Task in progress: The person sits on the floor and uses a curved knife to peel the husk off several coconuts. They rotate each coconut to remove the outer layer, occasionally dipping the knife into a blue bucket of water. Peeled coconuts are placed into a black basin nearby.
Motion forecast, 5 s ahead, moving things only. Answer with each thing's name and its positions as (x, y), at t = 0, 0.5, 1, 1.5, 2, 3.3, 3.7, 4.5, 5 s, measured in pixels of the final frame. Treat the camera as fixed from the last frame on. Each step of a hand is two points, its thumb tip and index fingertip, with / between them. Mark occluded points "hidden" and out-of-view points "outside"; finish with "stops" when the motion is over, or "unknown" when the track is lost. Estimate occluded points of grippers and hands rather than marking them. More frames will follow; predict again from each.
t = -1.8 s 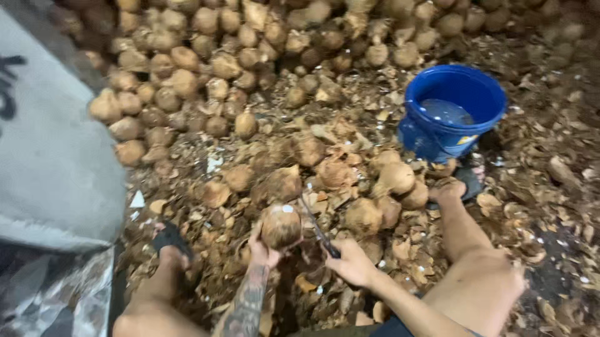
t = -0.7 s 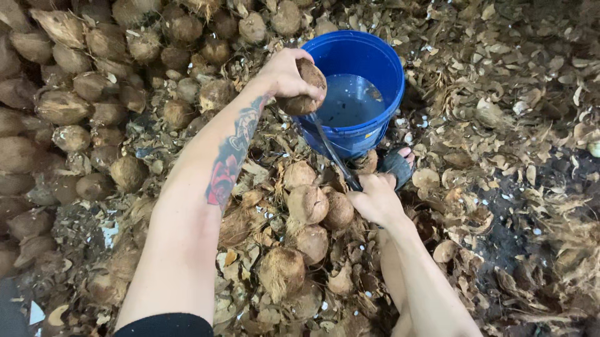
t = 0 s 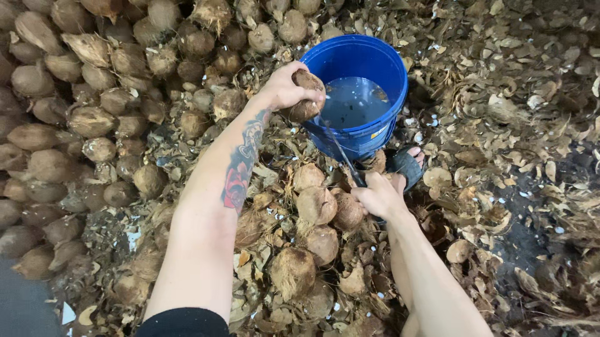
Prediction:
peeled cracked brown coconut: (304, 96) (306, 98) (306, 99) (308, 99) (309, 98) (314, 99) (325, 100) (327, 102) (336, 104)
left hand: (326, 103)/(313, 79) (325, 107)/(318, 78) (326, 109)/(320, 79) (328, 110)/(325, 79) (330, 110)/(327, 77) (332, 117)/(331, 81) (339, 123)/(343, 89) (341, 123)/(345, 93) (336, 124)/(360, 93)
right hand: (358, 200)/(365, 206) (363, 203)/(369, 212) (365, 205)/(368, 207) (368, 206)/(372, 207) (371, 205)/(375, 205) (367, 201)/(369, 210) (364, 202)/(367, 210) (359, 203)/(360, 211) (357, 202)/(366, 199)

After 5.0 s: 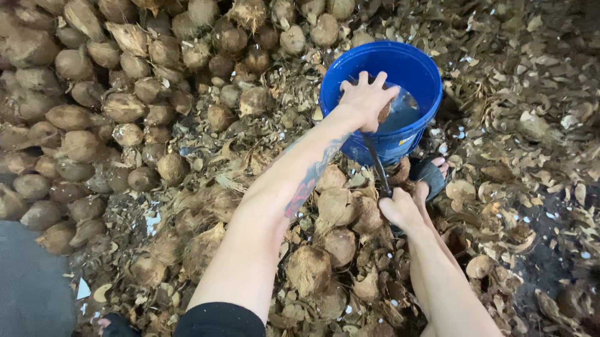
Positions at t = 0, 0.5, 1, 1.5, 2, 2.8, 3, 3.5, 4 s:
peeled cracked brown coconut: (369, 107) (368, 106) (367, 107) (343, 108) (191, 279) outside outside outside outside
curved knife with black handle: (379, 168) (379, 169) (379, 170) (376, 170) (311, 249) outside outside outside outside
left hand: (367, 127)/(394, 98) (366, 126)/(391, 96) (366, 129)/(392, 97) (364, 125)/(356, 88) (167, 270)/(189, 262) outside outside outside outside
right hand: (381, 207)/(388, 205) (380, 209)/(388, 207) (380, 207)/(386, 207) (377, 212)/(383, 213) (307, 274)/(314, 276) outside outside outside outside

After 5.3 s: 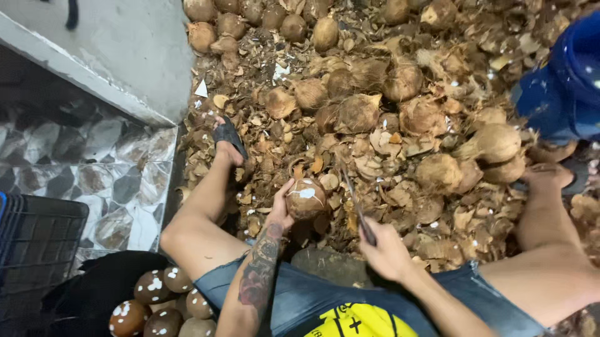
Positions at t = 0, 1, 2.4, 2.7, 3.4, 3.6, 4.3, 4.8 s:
curved knife with black handle: (357, 204) (356, 263) (334, 227) (355, 204) (371, 214) (329, 211) (330, 219) (367, 274)
right hand: (365, 245)/(365, 250) (357, 264)/(354, 268) (356, 256)/(353, 249) (363, 244)/(366, 244) (353, 253)/(355, 259) (344, 250)/(334, 245) (348, 254)/(347, 244) (354, 258)/(356, 267)

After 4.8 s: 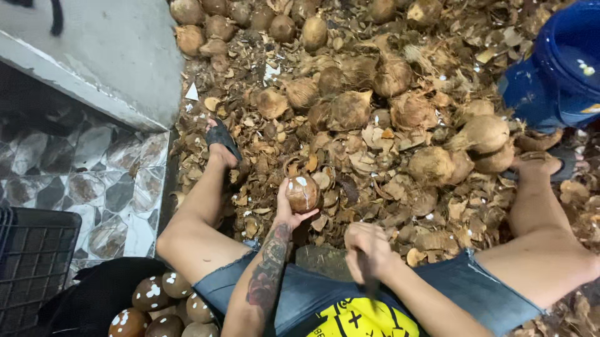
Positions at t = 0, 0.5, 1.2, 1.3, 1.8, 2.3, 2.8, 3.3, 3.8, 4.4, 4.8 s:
curved knife with black handle: (366, 267) (333, 214) (347, 221) (351, 211) (347, 228) (334, 221) (366, 193) (354, 200) (349, 223) (330, 216) (373, 232)
left hand: (289, 184)/(298, 188) (288, 176)/(307, 177) (285, 177)/(304, 181) (281, 182)/(308, 183) (288, 184)/(304, 187) (293, 186)/(304, 190) (270, 185)/(299, 177) (266, 187)/(289, 176) (287, 180)/(305, 179) (286, 179)/(305, 180) (281, 185)/(303, 186)
right hand: (352, 252)/(355, 260) (346, 254)/(341, 254) (350, 244)/(352, 255) (361, 246)/(365, 259) (354, 252)/(356, 254) (355, 250)/(355, 250) (341, 251)/(351, 247) (357, 232)/(360, 237) (353, 251)/(349, 249) (352, 247)/(347, 249) (358, 263)/(364, 264)

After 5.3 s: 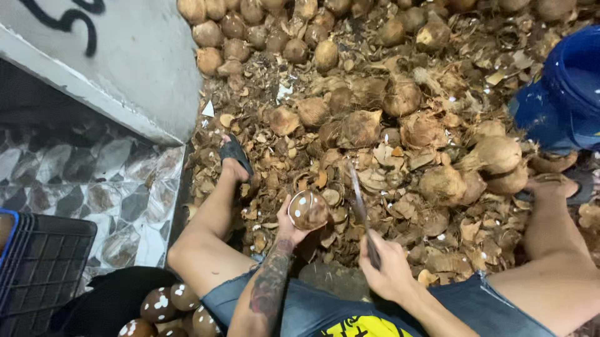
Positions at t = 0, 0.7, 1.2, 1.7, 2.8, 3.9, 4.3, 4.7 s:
peeled cracked brown coconut: (307, 211) (305, 212) (306, 213) (305, 216) (317, 220) (198, 207) outside outside
curved knife with black handle: (363, 213) (368, 206) (396, 300) (345, 224) (364, 201) (380, 172) stops
left hand: (290, 199)/(314, 200) (279, 196)/(307, 197) (289, 206)/(307, 203) (285, 202)/(304, 202) (310, 202)/(318, 201) (194, 203)/(198, 183) (100, 310)/(109, 302) outside
right hand: (364, 260)/(364, 260) (363, 259)/(366, 260) (373, 273)/(377, 285) (358, 266)/(353, 258) (368, 236)/(378, 225) (221, 223)/(226, 174) (147, 293)/(147, 271) (180, 301)/(181, 295)

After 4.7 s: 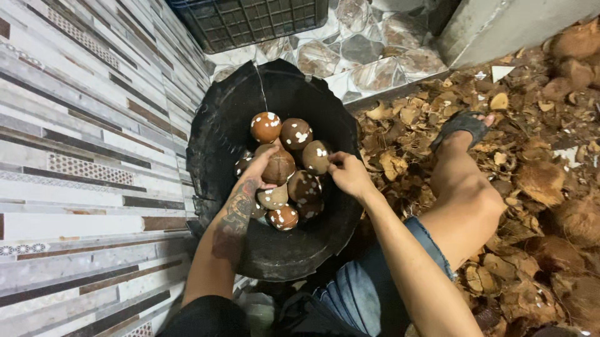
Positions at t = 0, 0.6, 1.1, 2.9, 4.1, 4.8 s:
peeled cracked brown coconut: (277, 166) (282, 170) (315, 183) (315, 183) (315, 183) hidden
left hand: (283, 147)/(266, 163) (289, 157)/(269, 162) (398, 65)/(380, 59) outside (531, 322)/(511, 332) (495, 317)/(483, 330)
right hand: (326, 167)/(327, 161) (330, 172)/(329, 164) (570, 239)/(587, 219) outside outside outside

